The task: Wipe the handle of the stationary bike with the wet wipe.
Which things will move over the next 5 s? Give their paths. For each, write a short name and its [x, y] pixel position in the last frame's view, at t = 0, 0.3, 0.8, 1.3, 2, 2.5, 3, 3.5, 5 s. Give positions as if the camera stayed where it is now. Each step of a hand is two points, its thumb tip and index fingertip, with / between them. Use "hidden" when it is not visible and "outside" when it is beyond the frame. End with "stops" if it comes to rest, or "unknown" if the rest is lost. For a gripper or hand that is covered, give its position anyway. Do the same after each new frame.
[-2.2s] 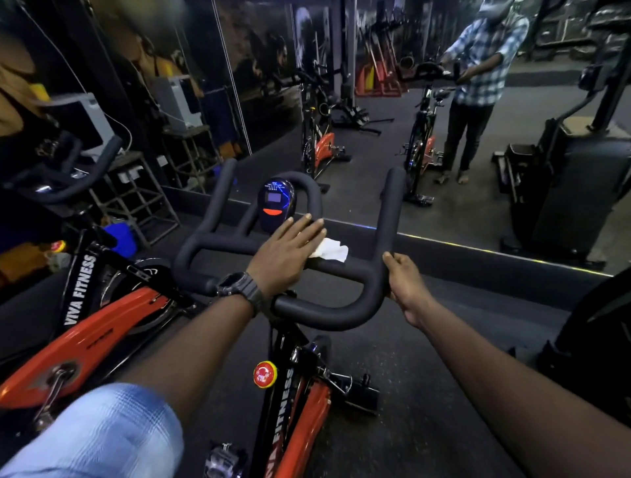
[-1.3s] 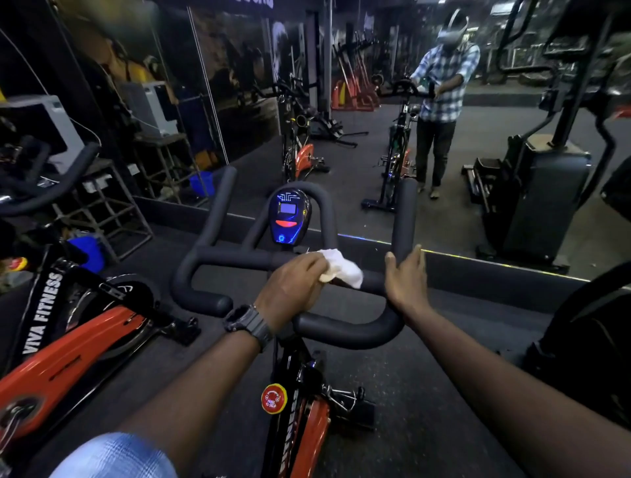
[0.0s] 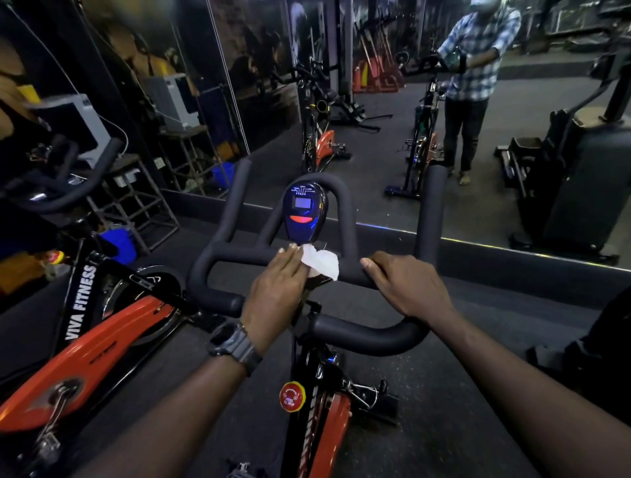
white wet wipe: [319, 261] [323, 267] [306, 248] [290, 243] [276, 196] [273, 216] [279, 196] [267, 226] [290, 181]
left hand: [294, 279]/[307, 253] [293, 291]/[306, 265] [294, 286]/[306, 246] [281, 279]/[281, 252] [276, 207]/[280, 199] [281, 233]/[283, 218] [285, 225]/[278, 191] [258, 246]/[263, 221] [303, 198]/[308, 196]
right hand: [364, 259]/[380, 272] [364, 260]/[378, 272] [361, 265]/[372, 268] stops

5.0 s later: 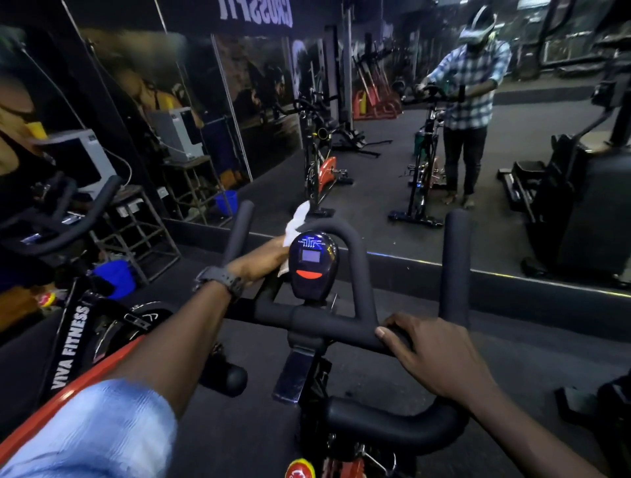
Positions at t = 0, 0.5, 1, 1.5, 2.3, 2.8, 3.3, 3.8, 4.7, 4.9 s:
white wet wipe: [295, 227] [364, 243] [379, 315] [377, 307] [368, 265] [365, 294] [373, 285] [338, 223] [319, 223] [314, 227]
left hand: [310, 246]/[314, 242] [366, 230]/[350, 241] [386, 289]/[367, 287] [386, 284]/[363, 283] [373, 254]/[370, 253] [364, 310]/[370, 308] [372, 302]/[375, 296] [322, 222]/[338, 220] [298, 210]/[324, 235] [303, 235]/[316, 243]

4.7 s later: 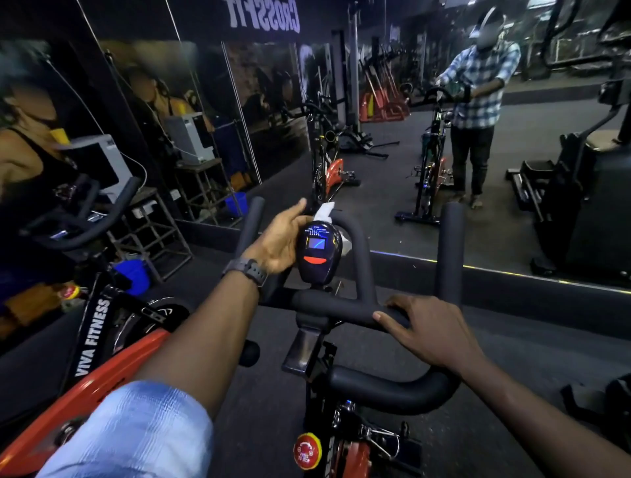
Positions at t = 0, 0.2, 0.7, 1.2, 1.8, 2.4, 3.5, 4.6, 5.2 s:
white wet wipe: [324, 214] [320, 218] [306, 231] [317, 232] [333, 263] [331, 285] [294, 235] [247, 288] [263, 285]
left hand: [306, 202]/[329, 225] [310, 225]/[322, 233] [307, 244]/[308, 236] [315, 240]/[319, 231] [321, 272]/[331, 263] [322, 296]/[330, 284] [297, 242]/[318, 246] [245, 291]/[244, 275] [260, 288]/[269, 276]
right hand: [378, 313]/[385, 303] [378, 312]/[387, 307] [378, 311]/[388, 307] [378, 311]/[388, 306] [377, 312]/[388, 309] [377, 313]/[386, 305] [377, 312]/[387, 305] [370, 310]/[382, 304] [268, 325]/[269, 299]

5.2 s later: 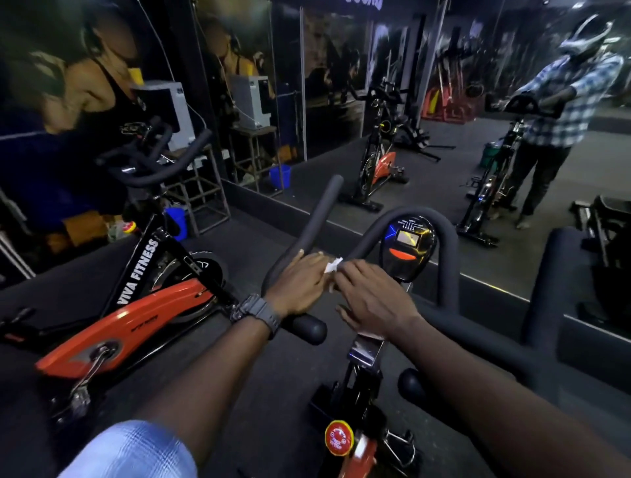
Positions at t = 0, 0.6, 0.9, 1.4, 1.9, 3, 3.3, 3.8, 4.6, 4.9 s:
white wet wipe: [332, 266] [292, 241] [294, 260] [265, 284] [304, 306] [288, 283] [289, 283] [288, 276] [329, 197] [346, 192]
left hand: [331, 269]/[338, 259] [287, 249]/[286, 231] [290, 273]/[293, 247] [268, 286]/[279, 271] [301, 307]/[305, 305] [268, 260]/[268, 258] [265, 252]/[259, 255] [300, 285]/[293, 279] [335, 193]/[323, 196] [337, 200]/[343, 168]
right hand: [337, 309]/[340, 283] [336, 303]/[339, 275] [336, 301]/[340, 277] stops

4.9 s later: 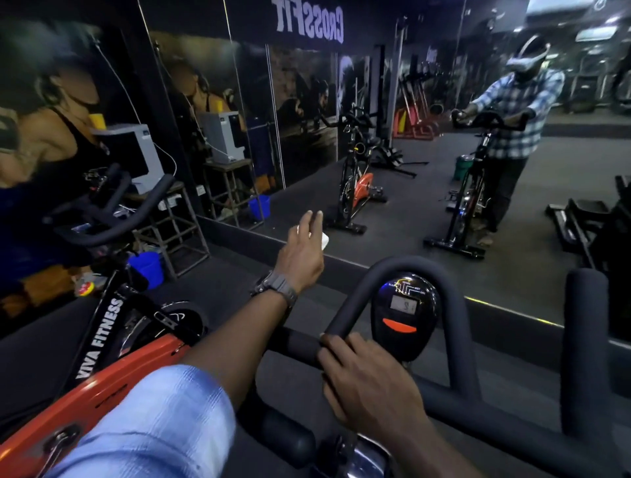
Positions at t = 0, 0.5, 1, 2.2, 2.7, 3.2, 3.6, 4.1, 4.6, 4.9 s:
white wet wipe: [323, 239] [330, 230] [303, 235] [256, 351] [277, 328] [241, 376] [339, 440] [262, 327] [281, 344] outside
left hand: [314, 250]/[317, 213] [320, 233]/[327, 223] [302, 224]/[314, 249] [267, 360]/[266, 327] [293, 346]/[301, 318] [237, 375]/[250, 362] [350, 473]/[345, 424] [275, 328]/[272, 311] [293, 360]/[290, 358] outside/[74, 459]
right hand: [327, 384]/[326, 361] [324, 382]/[325, 359] [325, 384]/[325, 359] [327, 383]/[329, 358] [328, 381]/[330, 358] [327, 382]/[332, 357] [336, 384]/[333, 358] [332, 378]/[334, 360] [310, 359]/[309, 338] [183, 441]/[178, 398]

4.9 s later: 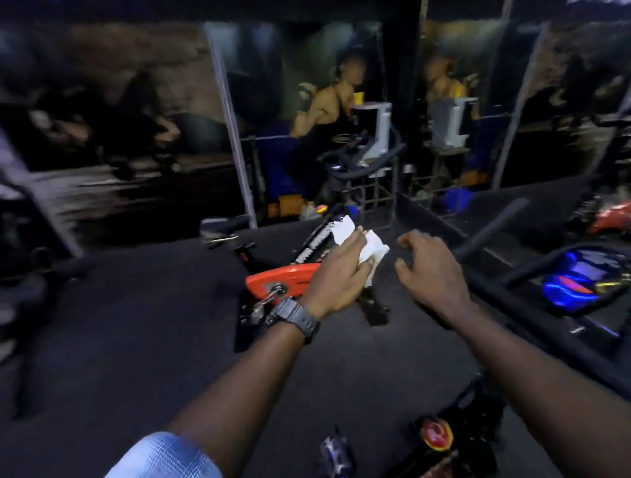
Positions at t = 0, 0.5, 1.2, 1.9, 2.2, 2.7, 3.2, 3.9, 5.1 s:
white wet wipe: [361, 243] [84, 427] outside outside outside outside outside outside outside
left hand: [367, 258]/[363, 236] [103, 449]/[109, 435] outside outside outside outside outside outside outside
right hand: [398, 261]/[402, 243] [152, 450]/[149, 418] outside outside outside outside outside outside outside

